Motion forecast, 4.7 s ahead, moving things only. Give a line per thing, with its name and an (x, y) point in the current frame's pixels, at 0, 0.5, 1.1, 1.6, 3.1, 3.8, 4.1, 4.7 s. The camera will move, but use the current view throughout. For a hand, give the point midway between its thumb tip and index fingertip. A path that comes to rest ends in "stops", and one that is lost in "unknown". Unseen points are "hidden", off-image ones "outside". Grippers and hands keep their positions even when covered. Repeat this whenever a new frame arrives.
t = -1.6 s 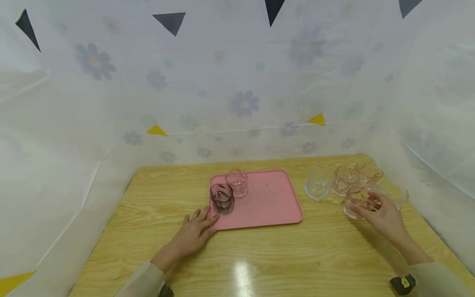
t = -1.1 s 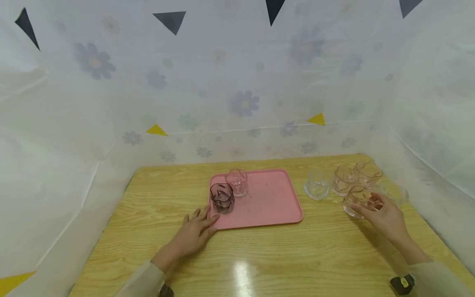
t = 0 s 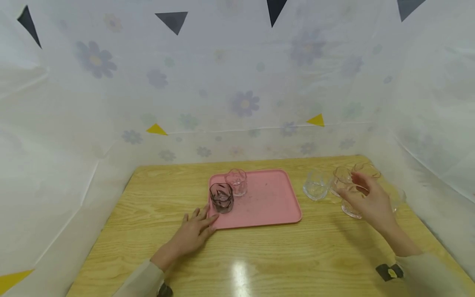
pink glass cup: (236, 182) (236, 182) (236, 182) (236, 182) (239, 182) (263, 181) (275, 183) (298, 194)
right hand: (347, 181) (297, 177) (263, 180) (248, 180) (240, 180) (264, 179) (277, 181) (301, 191)

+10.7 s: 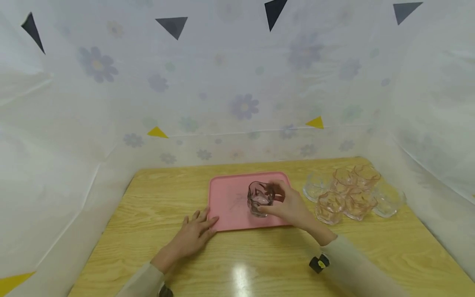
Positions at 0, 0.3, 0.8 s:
dark smoky glass cup: (260, 199) (281, 205) (318, 221)
right hand: (264, 196) (285, 203) (322, 217)

